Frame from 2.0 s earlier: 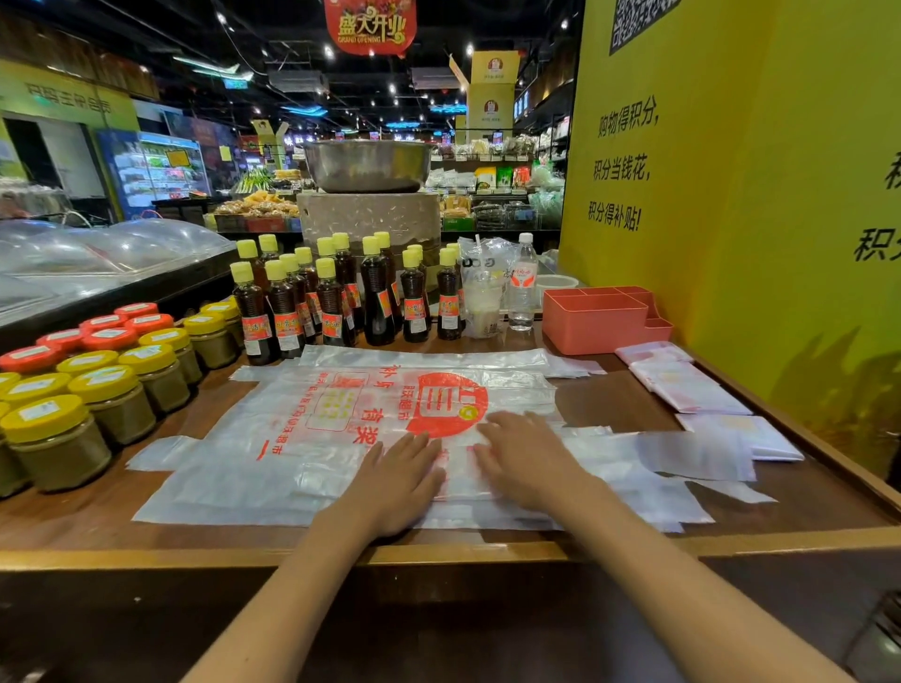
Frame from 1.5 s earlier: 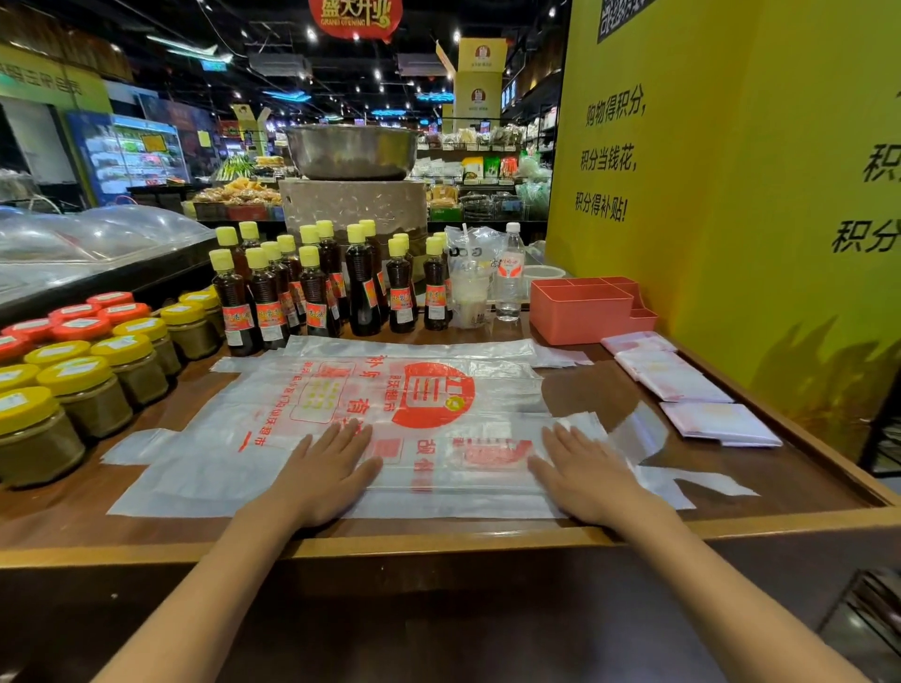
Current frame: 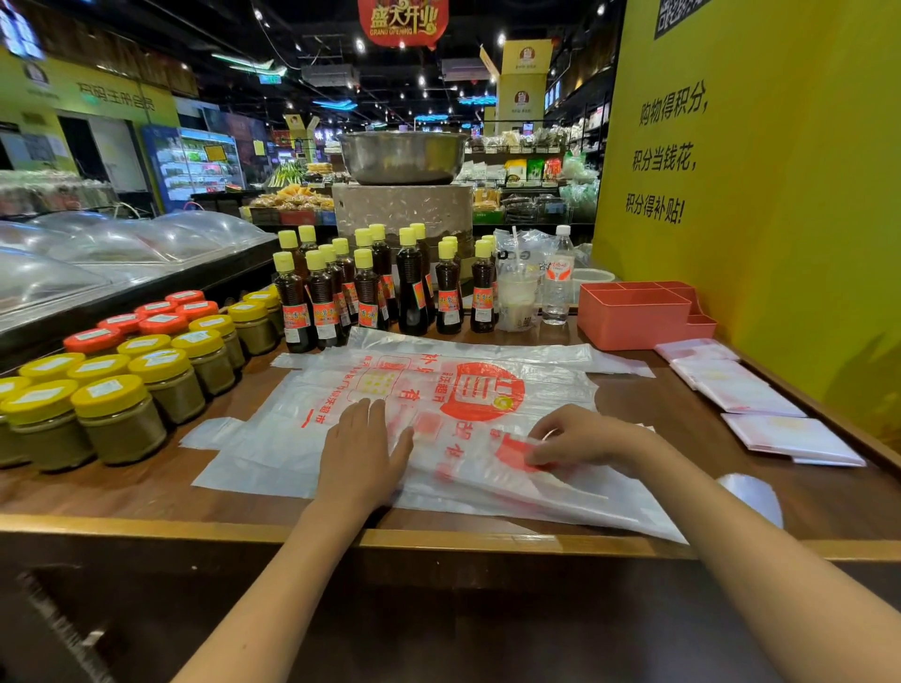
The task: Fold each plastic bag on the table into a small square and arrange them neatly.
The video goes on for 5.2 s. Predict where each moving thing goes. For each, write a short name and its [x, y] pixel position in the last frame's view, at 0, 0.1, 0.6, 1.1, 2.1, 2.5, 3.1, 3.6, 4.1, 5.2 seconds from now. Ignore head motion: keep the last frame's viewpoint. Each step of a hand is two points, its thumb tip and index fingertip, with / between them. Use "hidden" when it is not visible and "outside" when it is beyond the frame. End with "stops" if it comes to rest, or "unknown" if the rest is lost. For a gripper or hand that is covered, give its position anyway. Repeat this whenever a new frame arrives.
white plastic bag with red print: [500, 462] [496, 437] [482, 442] [496, 446] [498, 420] [490, 421] [490, 418] [490, 420] [490, 420] [486, 426]
left hand: [411, 426]/[382, 396] [408, 424]/[384, 394] [463, 460]/[474, 417] [475, 467]/[496, 437] [474, 451]/[467, 429] [474, 449]/[468, 422] [470, 451]/[477, 431] [468, 456]/[477, 424] [471, 459]/[483, 429] [485, 453]/[481, 440]
right hand: [522, 455]/[526, 455] [527, 437]/[531, 441] [505, 422]/[505, 404] [532, 462]/[504, 447] [514, 459]/[514, 433] [519, 454]/[511, 424] [518, 456]/[510, 442] [521, 455]/[509, 433] [489, 429]/[475, 403] [516, 448]/[504, 424]

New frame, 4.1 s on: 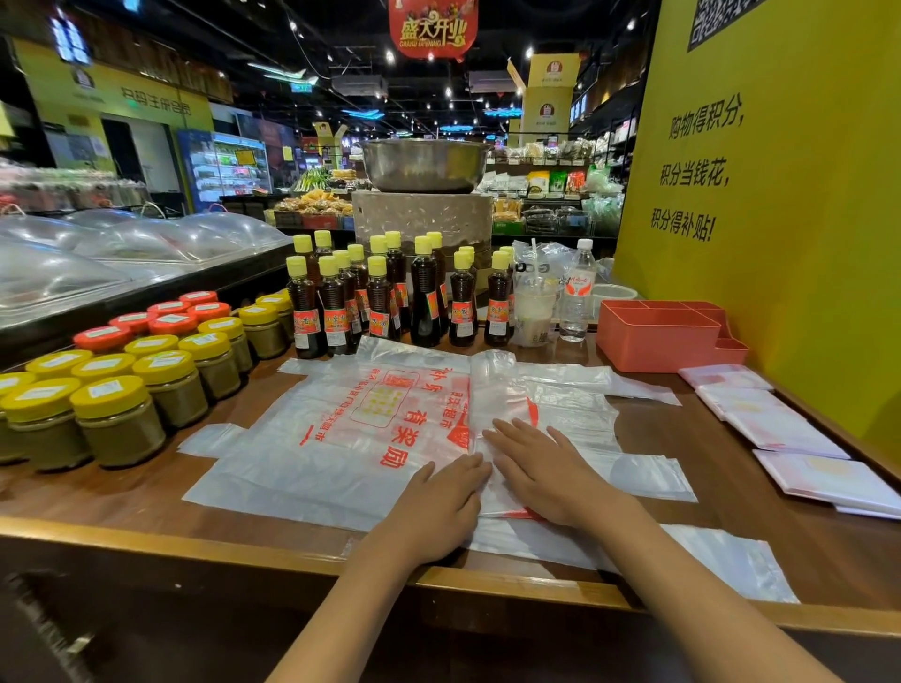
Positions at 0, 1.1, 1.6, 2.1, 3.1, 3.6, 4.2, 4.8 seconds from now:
left hand: [477, 485]/[492, 452] [492, 480]/[488, 464] [506, 514]/[489, 443] [513, 506]/[497, 448] [478, 464]/[483, 458] [477, 453]/[470, 470] [487, 473]/[469, 490] [482, 479]/[477, 424]
right hand: [498, 453]/[485, 424] [526, 476]/[514, 448] [539, 458]/[521, 436] [554, 473]/[516, 442] [526, 462]/[507, 455] [528, 451]/[525, 428] [531, 455]/[525, 426] [530, 470]/[527, 439]

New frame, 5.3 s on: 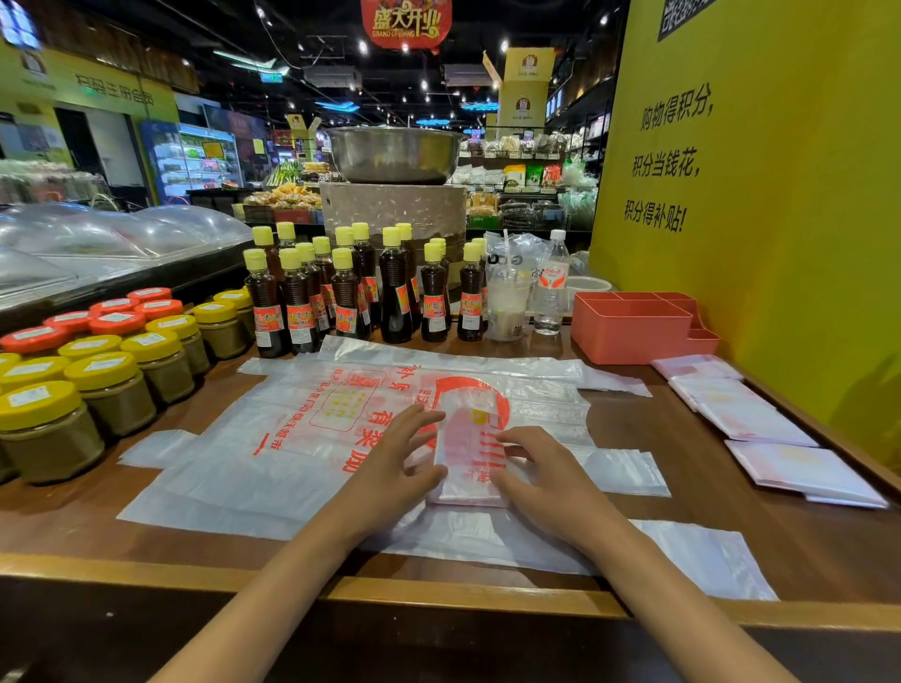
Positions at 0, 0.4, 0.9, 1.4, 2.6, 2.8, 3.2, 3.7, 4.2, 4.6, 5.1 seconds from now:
white plastic bag with red print: [469, 455] [468, 460] [476, 482] [472, 486] [482, 472] [482, 459] [471, 433] [467, 452] [466, 475] [467, 482] [480, 474]
left hand: [446, 465]/[450, 411] [451, 477]/[452, 424] [472, 500]/[473, 437] [481, 523]/[472, 445] [454, 483]/[471, 446] [452, 470]/[465, 446] [445, 449]/[447, 438] [449, 466]/[445, 413] [466, 493]/[465, 432] [471, 502]/[471, 439] [469, 484]/[458, 435]
right hand: [490, 466]/[490, 432] [489, 477]/[488, 437] [488, 480]/[482, 439] [489, 483]/[478, 444] [506, 486]/[488, 453] [516, 480]/[492, 459] [500, 460]/[494, 419] [496, 465]/[504, 403] [482, 485]/[473, 439] [481, 489]/[472, 443] [497, 459]/[498, 423]

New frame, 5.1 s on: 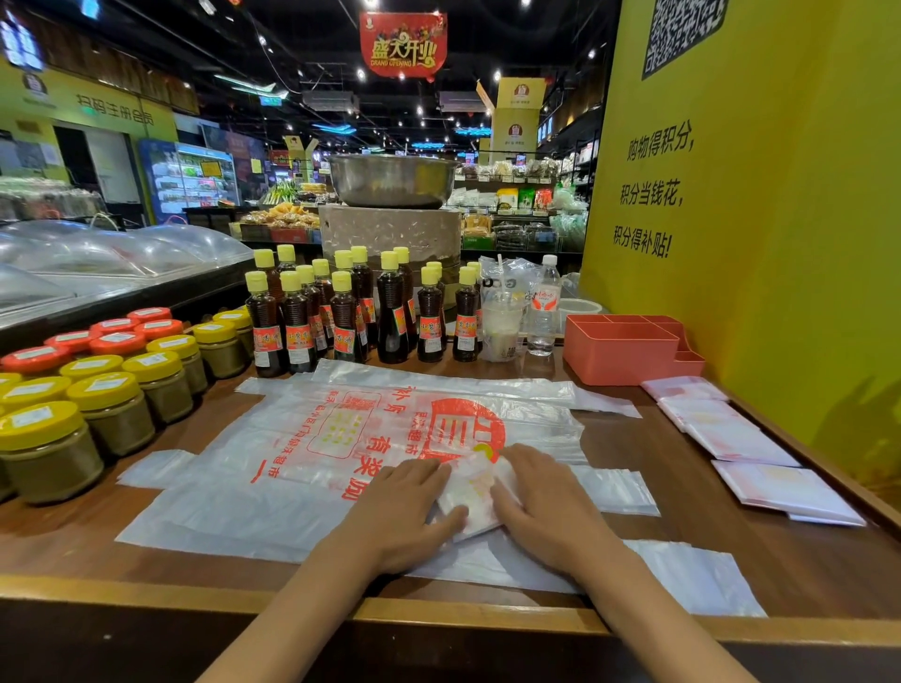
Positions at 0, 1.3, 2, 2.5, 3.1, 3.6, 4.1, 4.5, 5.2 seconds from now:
white plastic bag with red print: [476, 494] [747, 545] [814, 550] [857, 548] stops
white plastic bag with red print: [369, 462] [369, 462] [369, 462] [369, 462] [369, 462] [377, 467] [391, 457] [404, 463] [408, 464]
left hand: [465, 504]/[454, 455] [699, 567]/[699, 519] [698, 576]/[711, 533] [702, 566]/[710, 525] [454, 517]/[450, 466] [409, 559]/[401, 495] [372, 505]/[376, 511] [288, 536]/[307, 540] [394, 519]/[399, 470]
right hand: [493, 479]/[493, 444] [837, 557]/[797, 509] [791, 574]/[767, 544] [828, 562]/[804, 535] [514, 545]/[513, 478] [503, 512]/[506, 499] [497, 530]/[503, 484] [574, 540]/[567, 547] [422, 528]/[412, 494]

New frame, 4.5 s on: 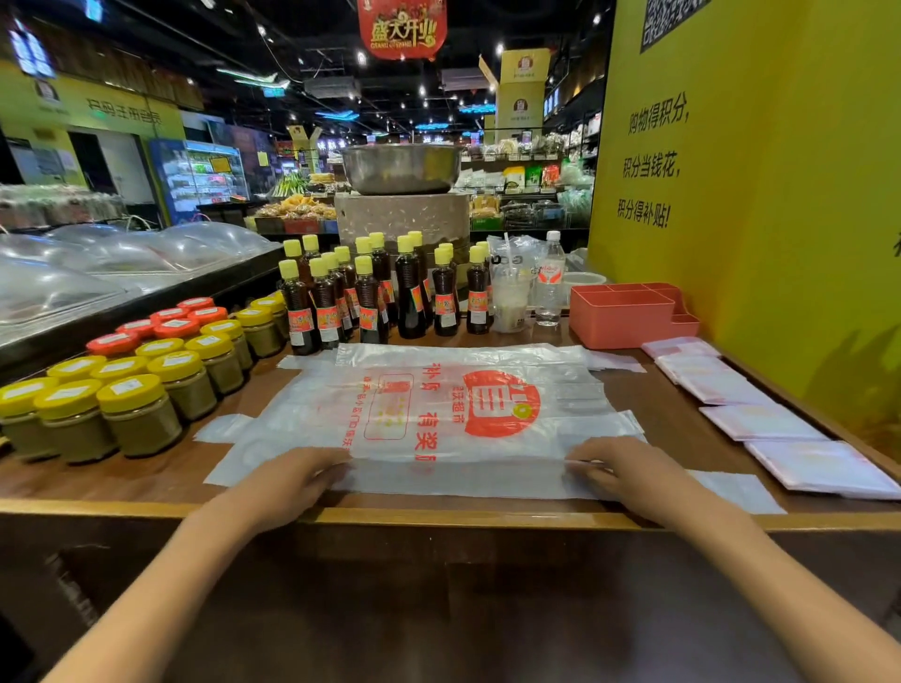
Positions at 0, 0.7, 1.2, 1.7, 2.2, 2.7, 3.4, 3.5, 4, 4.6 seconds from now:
white plastic bag with red print: [429, 415] [432, 417] [442, 419] [437, 421] [437, 418] [445, 421] [451, 417] [450, 421] [440, 426] [449, 433]
left hand: [341, 469]/[356, 472] [424, 457]/[426, 420] [422, 461]/[422, 428] [447, 474]/[425, 427] [443, 470]/[447, 445] [424, 451]/[435, 442] [399, 422]/[402, 392] [409, 433]/[412, 397] [424, 452]/[425, 422] [399, 462]/[374, 423]
right hand: [573, 465]/[568, 473] [448, 460]/[438, 436] [523, 455]/[523, 425] [542, 450]/[547, 407] [539, 453]/[534, 442] [551, 446]/[541, 447] [545, 409]/[535, 379] [508, 414]/[502, 382] [430, 455]/[434, 424] [580, 442]/[588, 416]

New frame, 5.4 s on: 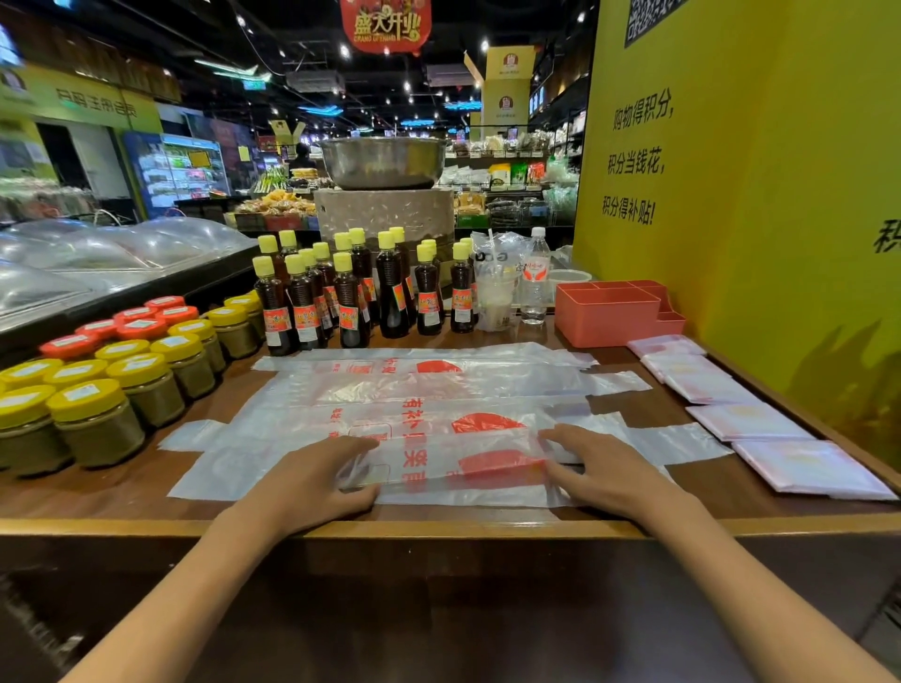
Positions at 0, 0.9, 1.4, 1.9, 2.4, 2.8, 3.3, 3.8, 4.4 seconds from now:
left hand: [385, 485]/[383, 434] [333, 425]/[326, 435] [416, 437]/[414, 401] [420, 451]/[414, 419] [357, 451]/[328, 418] [385, 471]/[370, 424] [387, 473]/[373, 427] [335, 449]/[347, 443] [407, 433]/[395, 385]
right hand: [542, 458]/[537, 427] [585, 434]/[585, 447] [485, 420]/[485, 390] [448, 446]/[450, 416] [571, 439]/[583, 412] [540, 455]/[536, 424] [540, 450]/[540, 424] [556, 441]/[543, 423] [478, 411]/[474, 389]

